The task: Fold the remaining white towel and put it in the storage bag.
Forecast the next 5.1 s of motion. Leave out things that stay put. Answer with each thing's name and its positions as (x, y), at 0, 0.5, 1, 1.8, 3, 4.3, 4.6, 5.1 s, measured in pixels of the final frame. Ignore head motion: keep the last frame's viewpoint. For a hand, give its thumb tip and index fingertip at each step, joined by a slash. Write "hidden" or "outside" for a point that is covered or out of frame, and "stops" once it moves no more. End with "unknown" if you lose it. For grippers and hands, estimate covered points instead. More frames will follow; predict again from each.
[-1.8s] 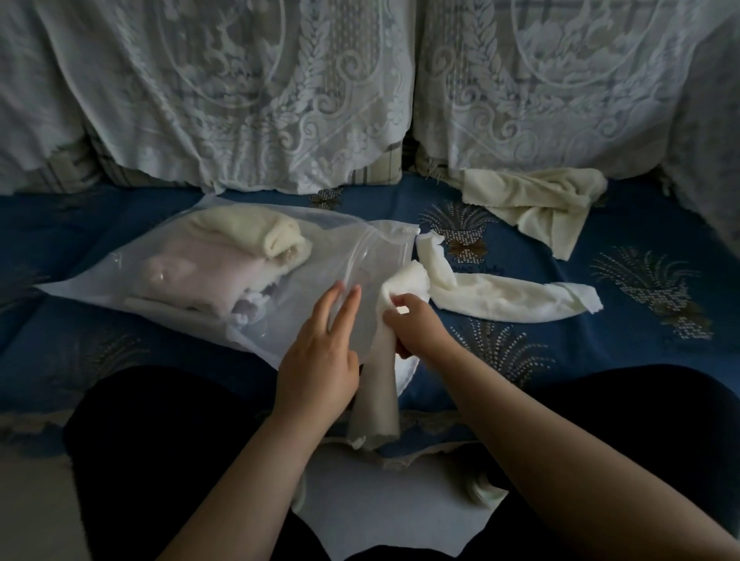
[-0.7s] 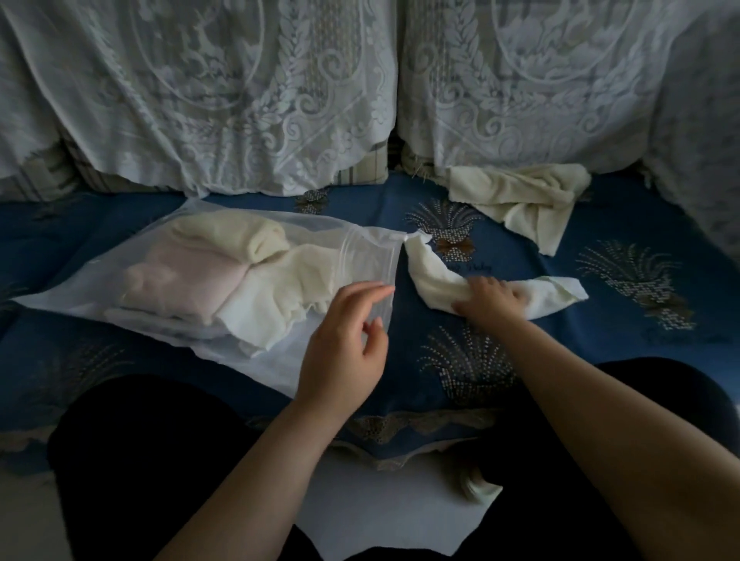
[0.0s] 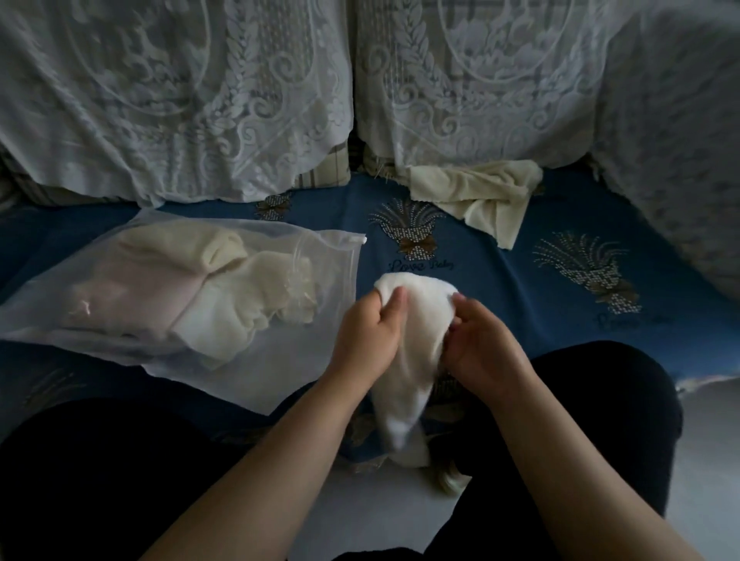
small white towel: (414, 347) (420, 306) (428, 307) (432, 214) (431, 323) (269, 293) stops
larger cream-white towel: (481, 196) (481, 196) (481, 196) (481, 196) (481, 196) (481, 196) (481, 196) (487, 214)
left hand: (403, 284)/(396, 322) (378, 227)/(368, 272) (385, 241)/(373, 220) (361, 138)/(353, 145) (294, 326)/(269, 276) (348, 277)/(350, 254) (410, 235)/(412, 226) (429, 278)/(430, 254)
right hand: (443, 293)/(421, 305) (472, 257)/(434, 261) (510, 241)/(505, 222) (529, 181)/(534, 176) (421, 308)/(425, 311) (423, 268)/(423, 263) (474, 243)/(488, 233) (456, 259)/(459, 249)

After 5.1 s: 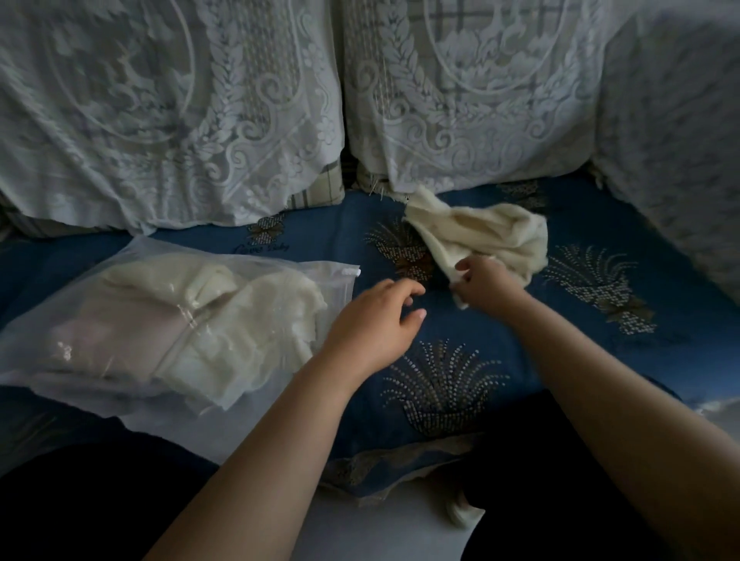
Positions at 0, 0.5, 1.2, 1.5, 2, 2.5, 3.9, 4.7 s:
larger cream-white towel: (483, 235) (443, 346) (475, 359) (471, 374) (456, 365) (451, 253) (463, 246) (457, 298)
left hand: (423, 311)/(424, 284) (387, 387)/(401, 386) (418, 369)/(419, 361) (491, 322)/(457, 314) (425, 263)/(431, 282) (323, 112)/(327, 76) (354, 267)/(347, 261) (346, 298)/(336, 242)
right hand: (453, 284)/(456, 272) (426, 400)/(426, 407) (501, 329)/(534, 318) (520, 361)/(505, 358) (532, 301)/(518, 316) (656, 125)/(649, 124) (585, 261)/(585, 269) (473, 334)/(478, 293)

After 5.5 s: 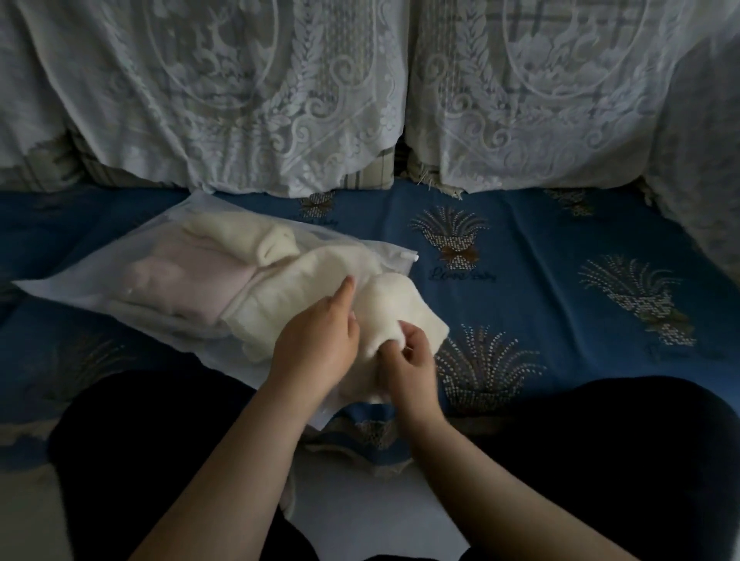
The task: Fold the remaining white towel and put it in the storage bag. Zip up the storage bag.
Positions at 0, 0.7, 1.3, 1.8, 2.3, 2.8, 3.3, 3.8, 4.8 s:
larger cream-white towel: (391, 324) (326, 294) (268, 270) (311, 276) stops
translucent zip storage bag: (237, 289) (238, 295) (239, 289) (246, 293) (260, 306) (256, 306) (265, 305) (276, 296) (275, 307)
left hand: (351, 300)/(348, 258) (318, 310)/(326, 271) (278, 319)/(283, 282) (346, 389)/(350, 340) (426, 356)/(408, 355) (421, 260)/(416, 250) (427, 235)/(429, 246) (424, 213)/(415, 227) (433, 304)/(427, 300)
right hand: (393, 339)/(395, 323) (317, 341)/(324, 305) (277, 323)/(274, 315) (385, 303)/(388, 314) (413, 301)/(420, 272) (435, 272)/(443, 274) (434, 240)/(429, 255) (424, 274)/(433, 288) (420, 321)/(442, 339)

